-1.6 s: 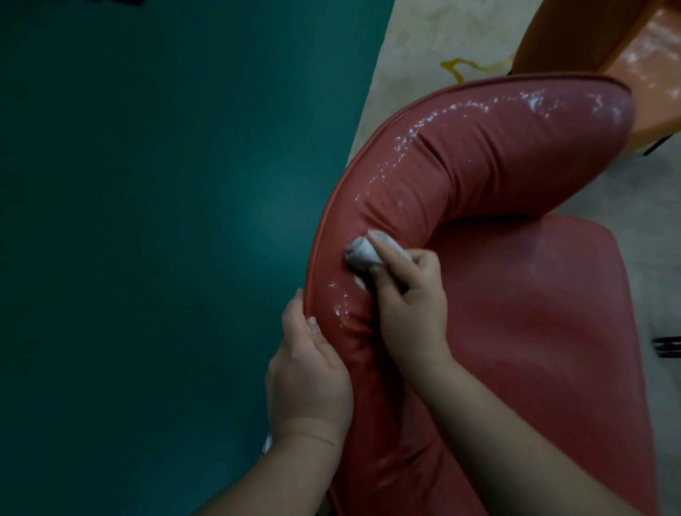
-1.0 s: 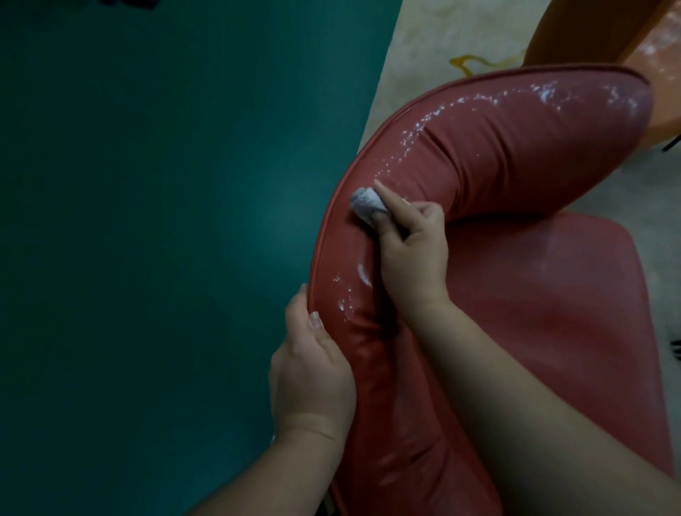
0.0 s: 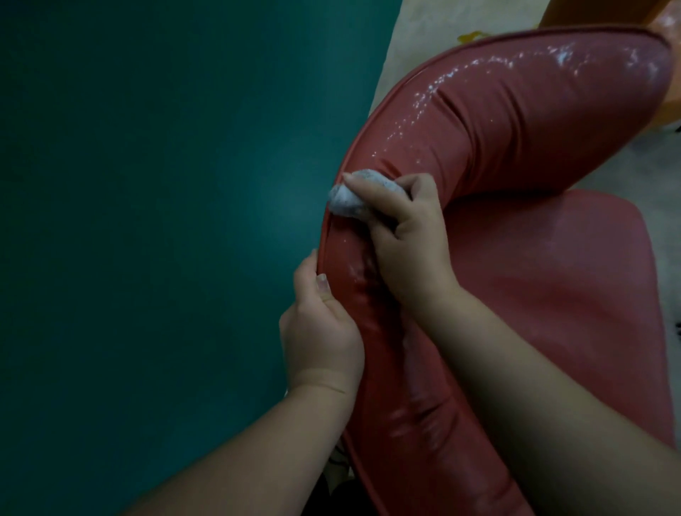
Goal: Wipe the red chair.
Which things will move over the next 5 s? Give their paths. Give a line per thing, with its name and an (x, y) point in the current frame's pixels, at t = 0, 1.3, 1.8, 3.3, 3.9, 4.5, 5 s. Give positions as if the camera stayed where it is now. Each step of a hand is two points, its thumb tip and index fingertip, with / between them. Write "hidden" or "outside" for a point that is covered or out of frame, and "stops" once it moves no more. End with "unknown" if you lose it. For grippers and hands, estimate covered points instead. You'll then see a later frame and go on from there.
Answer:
small grey cloth: (360, 195) (375, 231) (395, 274) (433, 240) (444, 200) (432, 191) (437, 173)
left hand: (321, 276)/(317, 245) (317, 272)/(312, 246) (313, 274)/(311, 249) (305, 160)/(320, 134) (358, 108)/(363, 88) (422, 79)/(478, 29) (419, 87)/(479, 51)
right hand: (361, 207)/(352, 172) (376, 242)/(375, 204) (391, 285)/(397, 247) (428, 250)/(448, 217) (436, 202)/(481, 164) (434, 184)/(482, 198) (437, 172)/(465, 176)

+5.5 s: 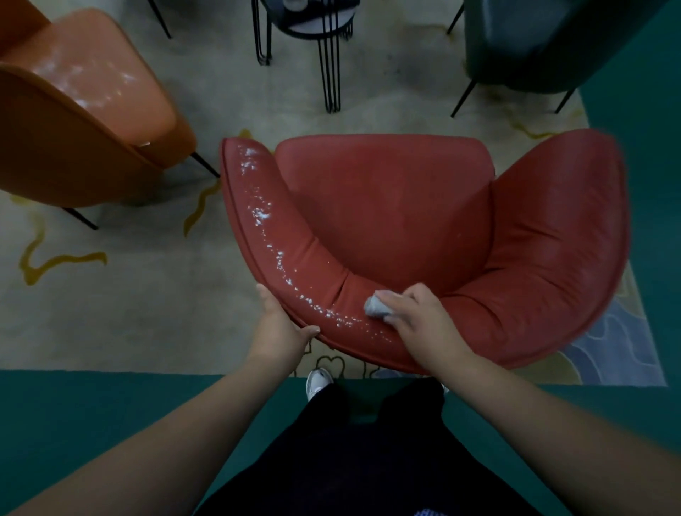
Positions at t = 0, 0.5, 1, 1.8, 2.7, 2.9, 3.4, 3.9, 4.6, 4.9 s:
small grey cloth: (381, 306) (381, 318) (401, 333) (367, 326) (349, 313) (349, 311) (338, 309) (305, 292) (306, 285) (266, 256)
left hand: (317, 326)/(263, 280) (319, 328)/(269, 280) (317, 325)/(270, 282) (313, 324)/(260, 277) (295, 317)/(257, 270) (295, 317)/(267, 272) (313, 339)/(298, 301) (301, 340)/(290, 301) (293, 317)/(270, 291) (284, 310)/(263, 278)
right hand: (388, 319)/(377, 292) (389, 331)/(375, 301) (410, 349)/(391, 321) (381, 339)/(358, 317) (355, 327)/(337, 301) (356, 324)/(335, 299) (348, 326)/(322, 303) (317, 300)/(290, 291) (318, 292)/(293, 285) (273, 260)/(252, 249)

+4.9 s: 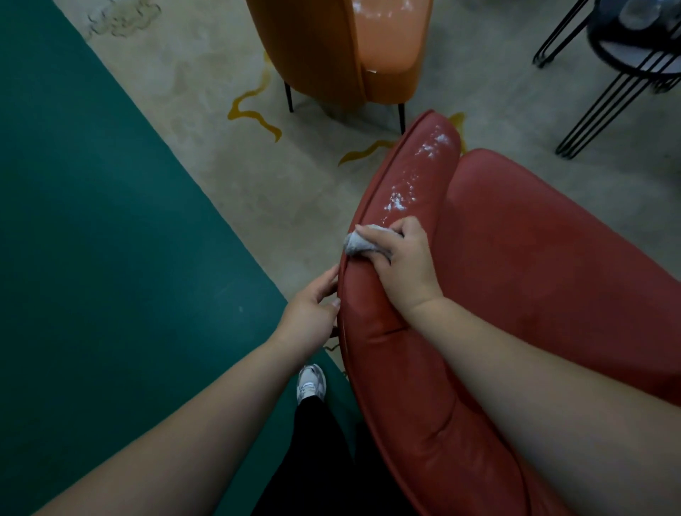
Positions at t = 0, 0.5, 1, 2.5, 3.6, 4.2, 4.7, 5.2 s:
small grey cloth: (367, 241) (374, 234) (384, 214) (398, 185) (394, 195) (396, 231) (397, 213) (470, 154)
left hand: (339, 298)/(348, 257) (339, 267)/(349, 233) (352, 223)/(356, 198) (363, 215)/(359, 205) (356, 216)/(355, 215) (355, 218)/(353, 215) (356, 216)/(355, 212) (381, 170)/(374, 172)
right hand: (369, 249)/(361, 225) (380, 245)/(373, 217) (384, 223)/(382, 192) (399, 193)/(404, 163) (397, 202)/(395, 174) (397, 238)/(396, 207) (394, 223)/(396, 192) (470, 150)/(480, 131)

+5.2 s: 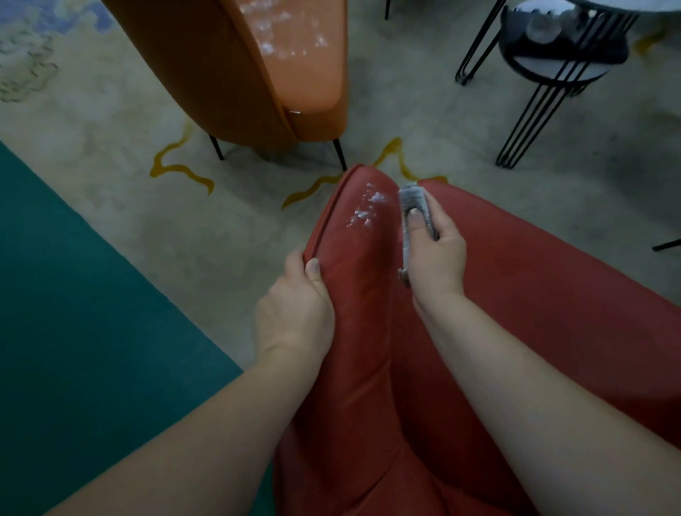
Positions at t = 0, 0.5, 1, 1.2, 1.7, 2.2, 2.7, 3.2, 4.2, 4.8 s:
small grey cloth: (415, 216) (399, 184) (375, 182) (375, 162) (370, 186) (356, 194) (352, 204) (348, 216) (371, 181) (374, 321)
right hand: (414, 212)/(421, 187) (403, 184)/(406, 168) (384, 186)/(383, 154) (379, 169)/(379, 144) (373, 195)/(375, 164) (360, 206)/(362, 172) (358, 219)/(357, 184) (355, 232)/(352, 196) (373, 192)/(379, 163) (376, 331)/(372, 292)

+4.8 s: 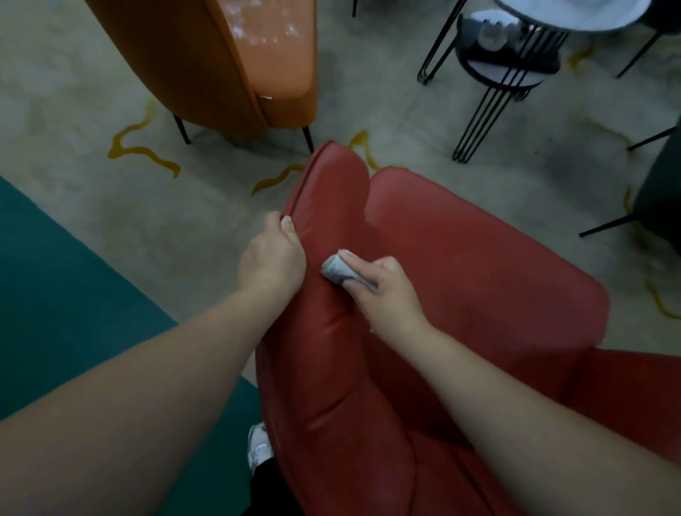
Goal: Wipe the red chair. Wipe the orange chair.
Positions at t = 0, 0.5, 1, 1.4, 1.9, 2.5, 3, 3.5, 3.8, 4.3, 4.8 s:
small grey cloth: (344, 271) (361, 261) (88, 179) (115, 131) (190, 34) outside outside outside outside outside outside
left hand: (284, 216)/(281, 221) (201, 307)/(194, 271) outside outside (54, 74)/(67, 54) outside outside outside outside outside outside
right hand: (345, 280)/(342, 246) (357, 266)/(360, 218) (70, 181)/(87, 137) (94, 126)/(120, 97) (173, 26)/(194, 11) outside outside outside outside outside outside

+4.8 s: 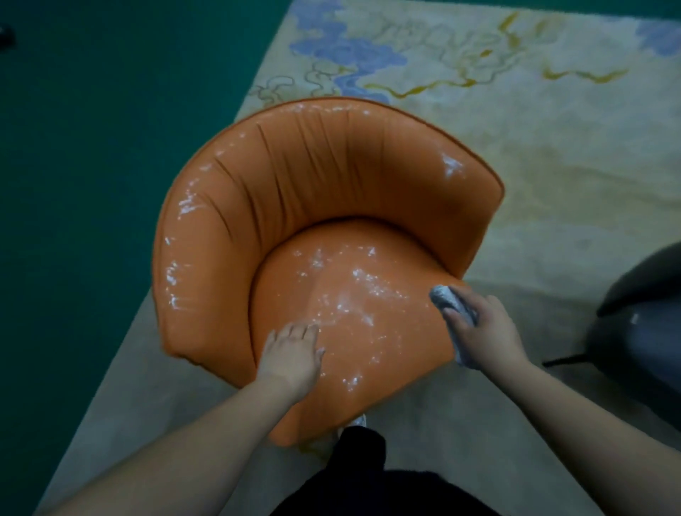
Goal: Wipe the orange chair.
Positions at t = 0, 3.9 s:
small grey cloth: (453, 309) (309, 316)
left hand: (321, 342)/(316, 318) (289, 351)/(276, 343)
right hand: (445, 310)/(449, 285) (313, 316)/(297, 314)

